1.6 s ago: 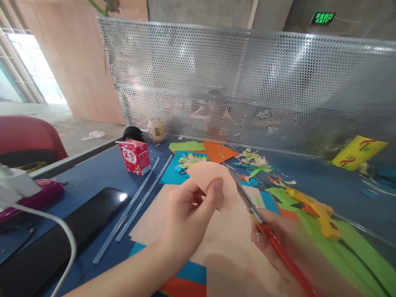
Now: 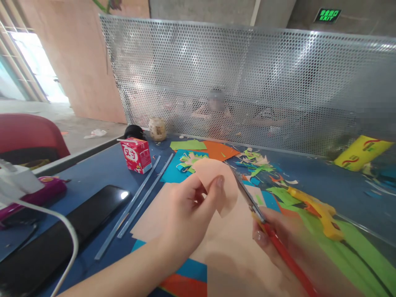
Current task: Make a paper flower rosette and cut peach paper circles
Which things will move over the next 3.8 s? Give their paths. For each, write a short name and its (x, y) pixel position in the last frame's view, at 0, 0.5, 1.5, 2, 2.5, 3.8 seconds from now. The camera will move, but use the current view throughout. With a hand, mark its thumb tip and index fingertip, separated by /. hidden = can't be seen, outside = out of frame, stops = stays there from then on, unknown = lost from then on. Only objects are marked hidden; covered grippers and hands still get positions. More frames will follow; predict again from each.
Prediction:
left hand: (219, 180)/(216, 200) (221, 183)/(221, 203) (216, 177)/(212, 207) (216, 179)/(211, 207) (214, 177)/(209, 204) (219, 180)/(219, 185)
right hand: (247, 226)/(261, 243) (249, 226)/(259, 243) (245, 232)/(266, 246) (247, 228)/(269, 246) unknown

